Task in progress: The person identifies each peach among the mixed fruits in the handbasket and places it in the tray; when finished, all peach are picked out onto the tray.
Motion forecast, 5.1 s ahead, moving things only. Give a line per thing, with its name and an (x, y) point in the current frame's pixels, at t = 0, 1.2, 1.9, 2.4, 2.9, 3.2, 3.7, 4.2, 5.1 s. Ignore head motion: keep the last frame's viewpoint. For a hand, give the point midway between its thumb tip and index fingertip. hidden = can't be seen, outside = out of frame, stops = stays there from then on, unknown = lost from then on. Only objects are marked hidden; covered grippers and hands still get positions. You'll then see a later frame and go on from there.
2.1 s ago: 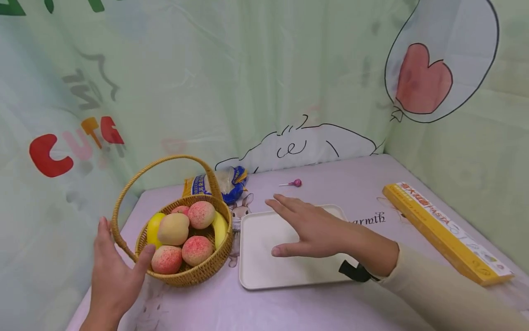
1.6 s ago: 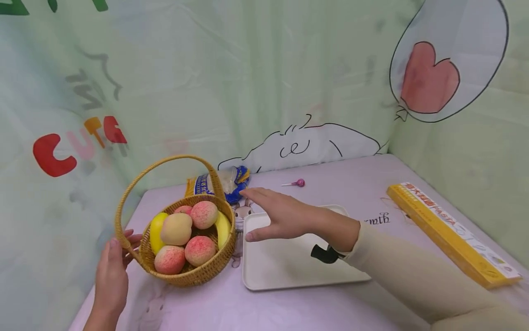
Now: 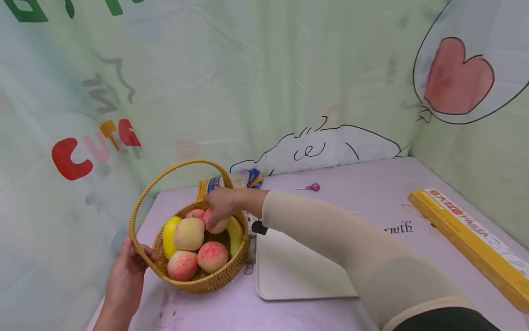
pink speckled peach: (215, 221) (218, 217) (238, 203) (260, 202) (268, 220) (266, 223) stops
right hand: (218, 214) (226, 219) (244, 205) (267, 202) (273, 221) (274, 221) (275, 220) (268, 211) (223, 213)

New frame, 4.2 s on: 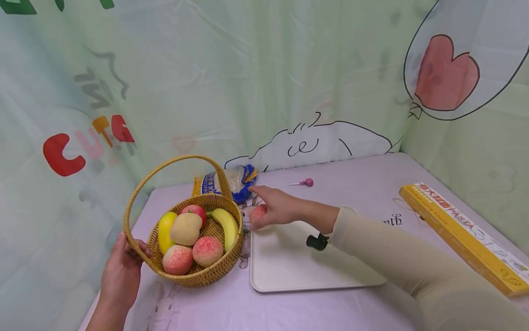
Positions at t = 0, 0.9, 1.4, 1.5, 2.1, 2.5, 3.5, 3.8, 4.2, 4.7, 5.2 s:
pale yellow peach: (185, 229) (185, 229) (185, 229) (185, 229) (185, 230) (185, 231) (183, 232) (182, 229) (179, 225) (190, 219) (213, 206)
right hand: (261, 206) (217, 208) (199, 216) (196, 215) (190, 216) (188, 221) (195, 232) (195, 229) (189, 224) (201, 218) (223, 207)

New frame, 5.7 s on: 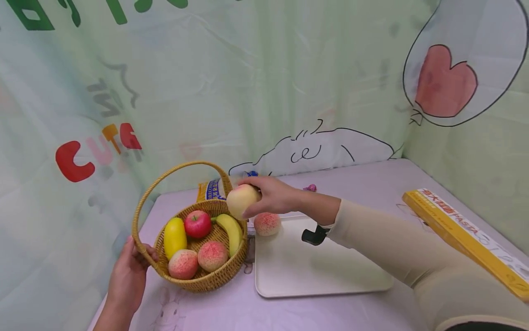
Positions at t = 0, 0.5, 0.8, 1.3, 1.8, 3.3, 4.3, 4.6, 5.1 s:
pale yellow peach: (243, 201) (274, 196) (286, 199) (296, 215) (297, 219) (299, 228) stops
right hand: (252, 200) (283, 196) (295, 199) (305, 213) (307, 217) (300, 208) (258, 206) (243, 209) (224, 226)

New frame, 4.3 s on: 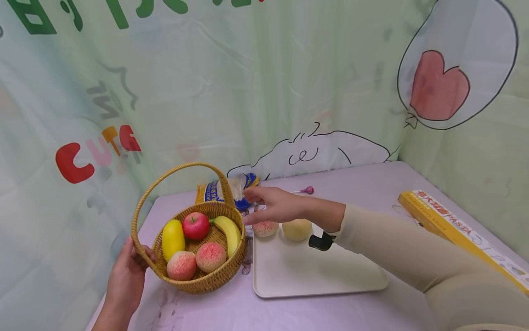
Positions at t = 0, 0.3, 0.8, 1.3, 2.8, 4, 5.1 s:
pink speckled peach: (211, 257) (211, 257) (211, 257) (209, 257) (212, 251) (235, 222) (265, 245)
right hand: (255, 206) (241, 210) (222, 227) (214, 251) (224, 251) (241, 221) (272, 244)

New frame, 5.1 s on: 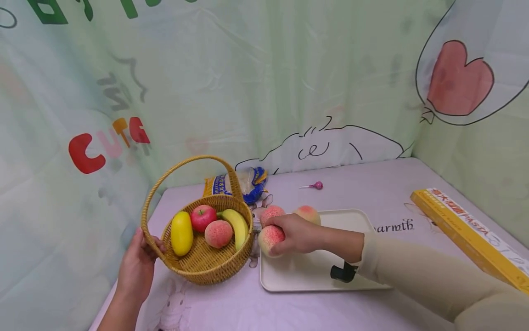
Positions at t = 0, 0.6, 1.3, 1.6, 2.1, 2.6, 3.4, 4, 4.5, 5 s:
right hand: (280, 240) (280, 244) (278, 231) (272, 228) (258, 218) (238, 211) (218, 220) (225, 233) (225, 241) (223, 238)

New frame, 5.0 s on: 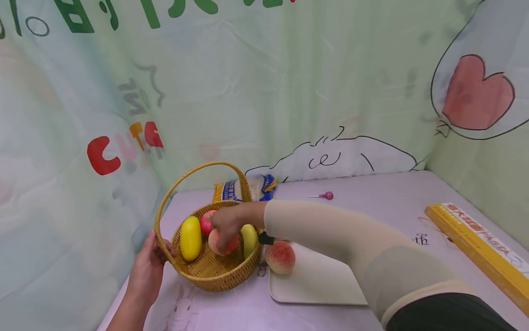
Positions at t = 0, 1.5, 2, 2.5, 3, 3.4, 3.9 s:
pink and cream peach: (223, 241) (264, 226) (296, 228) (314, 249) (315, 263) stops
right hand: (232, 244) (270, 227) (301, 229) (319, 250) (323, 265) (322, 262) (329, 244)

